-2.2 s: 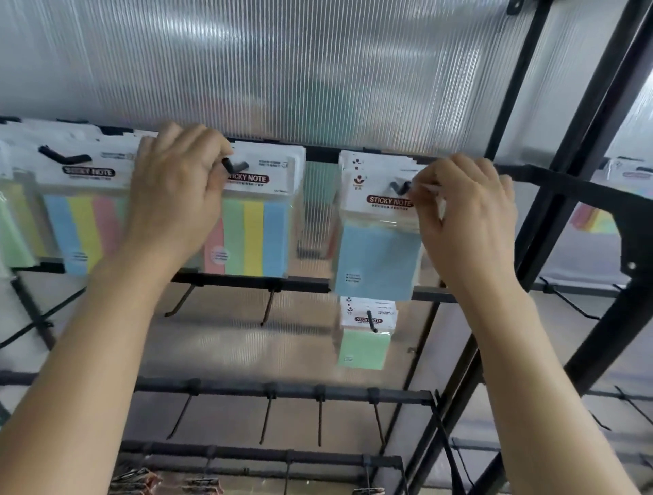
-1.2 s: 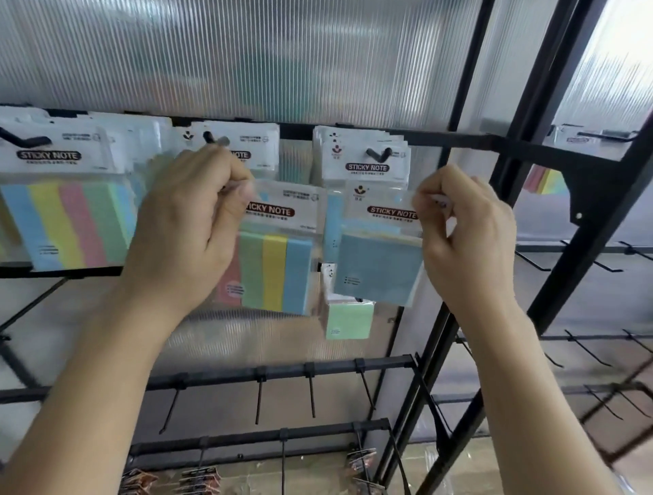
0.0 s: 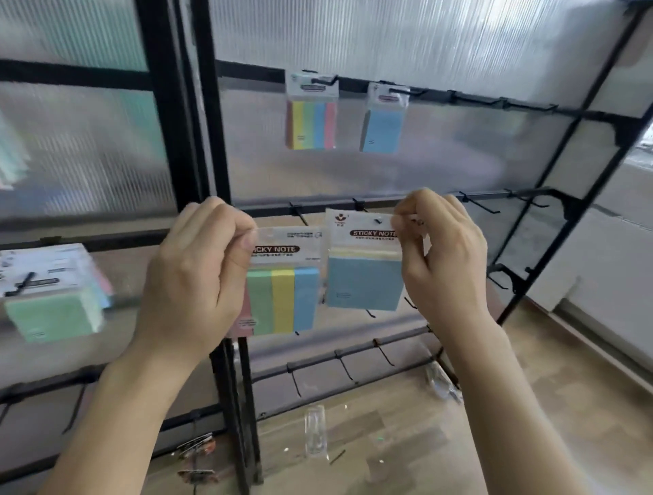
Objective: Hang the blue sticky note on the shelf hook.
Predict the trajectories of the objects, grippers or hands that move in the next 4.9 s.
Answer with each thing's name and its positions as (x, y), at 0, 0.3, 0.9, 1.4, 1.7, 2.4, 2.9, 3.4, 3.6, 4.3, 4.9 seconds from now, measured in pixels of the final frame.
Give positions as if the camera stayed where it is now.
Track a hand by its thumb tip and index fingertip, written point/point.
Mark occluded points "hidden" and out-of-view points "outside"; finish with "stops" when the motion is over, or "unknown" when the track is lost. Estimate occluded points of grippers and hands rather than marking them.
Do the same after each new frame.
pink-green-yellow-blue striped sticky note pack: (276, 283) (322, 247) (329, 163) (318, 128) (317, 120) (300, 118) stops
blue sticky note pack: (365, 261) (402, 243) (398, 166) (386, 154) (385, 152) (390, 149) (413, 140) (413, 120) (405, 128) (383, 121) (383, 121)
left hand: (245, 223)/(245, 241) (313, 187)/(308, 203) (327, 113)/(323, 123) (321, 71)/(318, 81) (321, 66)/(316, 76) (296, 78)/(297, 80) (334, 131)/(321, 102) (352, 142)/(340, 115) (349, 143)/(335, 117) (336, 153)/(322, 130) (324, 257)/(308, 234)
right hand: (406, 217)/(403, 225) (440, 197)/(437, 204) (424, 131)/(423, 139) (405, 117)/(404, 124) (403, 116)/(403, 123) (408, 113)/(405, 121) (431, 103)/(429, 110) (429, 86)/(429, 94) (418, 91)/(417, 97) (396, 112)/(418, 79) (356, 224)/(354, 190)

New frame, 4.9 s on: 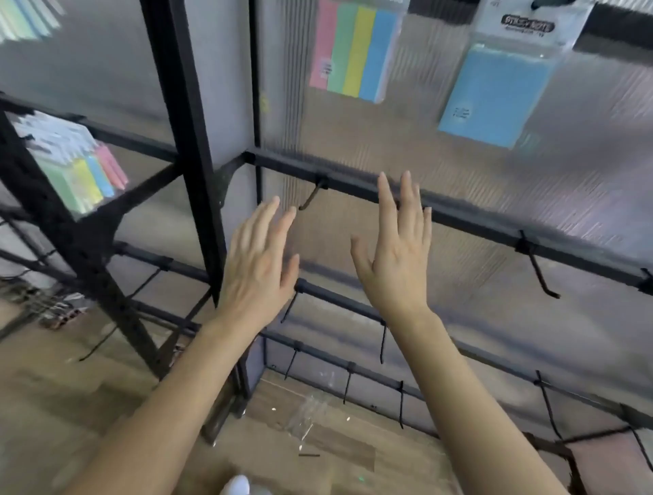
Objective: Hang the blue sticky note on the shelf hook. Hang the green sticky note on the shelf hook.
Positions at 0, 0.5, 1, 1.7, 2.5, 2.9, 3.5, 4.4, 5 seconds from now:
left hand: (294, 251)/(289, 211) (153, 349)/(138, 302) outside outside outside outside outside outside outside
right hand: (361, 230)/(384, 175) (202, 328)/(202, 273) outside outside outside outside outside outside outside

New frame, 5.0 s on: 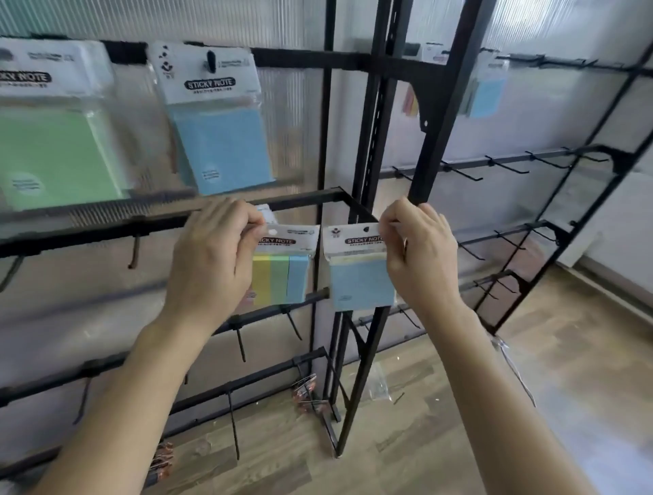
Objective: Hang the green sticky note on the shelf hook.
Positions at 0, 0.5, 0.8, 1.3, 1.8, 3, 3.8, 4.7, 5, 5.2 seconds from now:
pink-yellow-green-blue striped sticky note pack: (276, 267) (432, 250) (475, 238) (473, 186) (446, 136) (432, 93) (415, 87) stops
blue sticky note pack: (359, 267) (494, 250) (538, 238) (532, 184) (500, 134) (495, 110) (504, 109) (496, 98) (476, 91) (470, 91)
left hand: (257, 221)/(253, 228) (441, 211)/(428, 218) (490, 198)/(478, 202) (492, 147)/(479, 153) (468, 93)/(455, 99) (461, 46)/(456, 47) (437, 62)/(432, 43) (464, 116)/(459, 88) (460, 115)/(456, 87) (458, 115)/(455, 87)
right hand: (395, 227)/(388, 231) (529, 217)/(531, 219) (573, 204)/(573, 209) (565, 151)/(560, 158) (532, 97)/(527, 103) (529, 71)/(525, 75) (539, 72)/(536, 76) (527, 58)/(528, 62) (507, 55)/(510, 60) (497, 54)/(501, 59)

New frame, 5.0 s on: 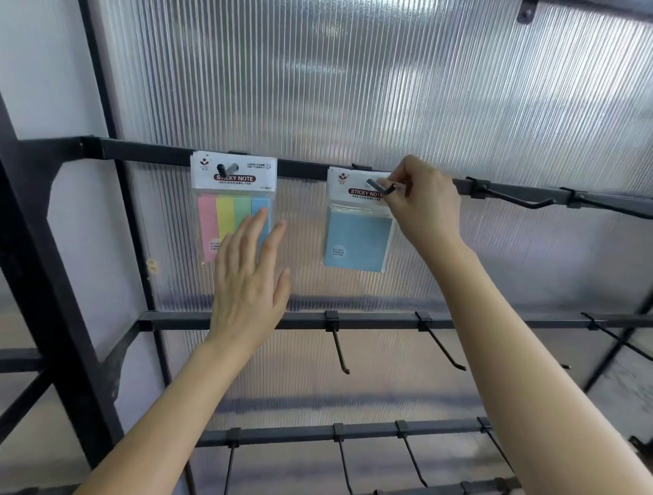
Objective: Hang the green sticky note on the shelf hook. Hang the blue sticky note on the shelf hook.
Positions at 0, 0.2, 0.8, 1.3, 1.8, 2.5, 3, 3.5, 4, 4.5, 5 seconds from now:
left hand: (284, 263)/(276, 219) (282, 263)/(274, 218) (270, 330)/(271, 282) (226, 445)/(228, 383) outside outside outside outside outside outside outside
right hand: (384, 177)/(393, 185) (378, 172)/(388, 180) (341, 296)/(355, 242) (292, 422)/(294, 361) outside outside outside outside outside outside outside

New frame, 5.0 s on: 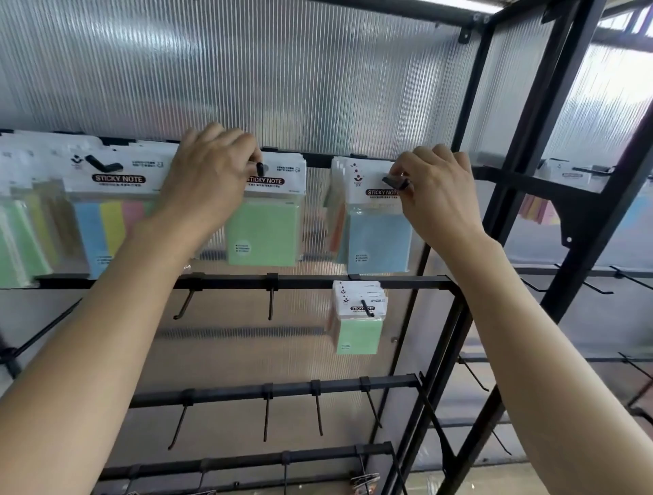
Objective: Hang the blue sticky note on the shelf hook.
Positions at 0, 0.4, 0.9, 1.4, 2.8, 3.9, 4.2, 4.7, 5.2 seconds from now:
green sticky note pack: (265, 211) (260, 218) (263, 222) (326, 300) outside (640, 246) (641, 241) (623, 237) (606, 236)
blue sticky note pack: (380, 216) (388, 228) (402, 230) (434, 310) outside outside outside (646, 210) (612, 201)
left hand: (246, 159)/(248, 153) (246, 161)/(243, 160) (252, 153)/(243, 153) (325, 249)/(316, 250) outside (637, 216)/(637, 218) (642, 206)/(637, 207) (624, 204)/(621, 206) (606, 206)/(606, 209)
right hand: (404, 183)/(401, 177) (419, 181)/(415, 181) (443, 170)/(439, 173) (466, 265)/(464, 267) outside outside outside outside (639, 173)/(633, 174)

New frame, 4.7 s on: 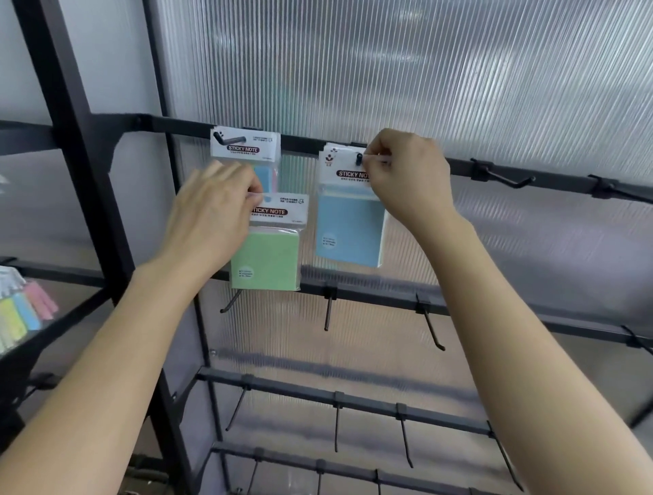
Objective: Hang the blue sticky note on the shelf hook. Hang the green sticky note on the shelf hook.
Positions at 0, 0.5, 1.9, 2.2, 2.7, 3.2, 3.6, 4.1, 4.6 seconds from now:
green sticky note pack: (268, 243) (269, 240) (472, 246) (514, 228) (487, 229) (473, 207) (477, 212) (477, 212) hidden
blue sticky note pack: (352, 207) (355, 194) (343, 196) stops
left hand: (255, 190)/(252, 193) (256, 194)/(252, 198) (482, 192)/(473, 196) (530, 165)/(520, 169) (504, 168)/(497, 170) (478, 166)/(475, 170) (470, 201)/(471, 158) (386, 348)/(378, 306) (231, 489)/(218, 436)
right hand: (373, 151)/(367, 152) (377, 151)/(378, 153) (548, 261)/(561, 217) (570, 261)/(571, 221) (561, 260)/(558, 220) (555, 257)/(551, 221) (526, 274)/(527, 237) (440, 356)/(426, 310) (288, 457)/(273, 399)

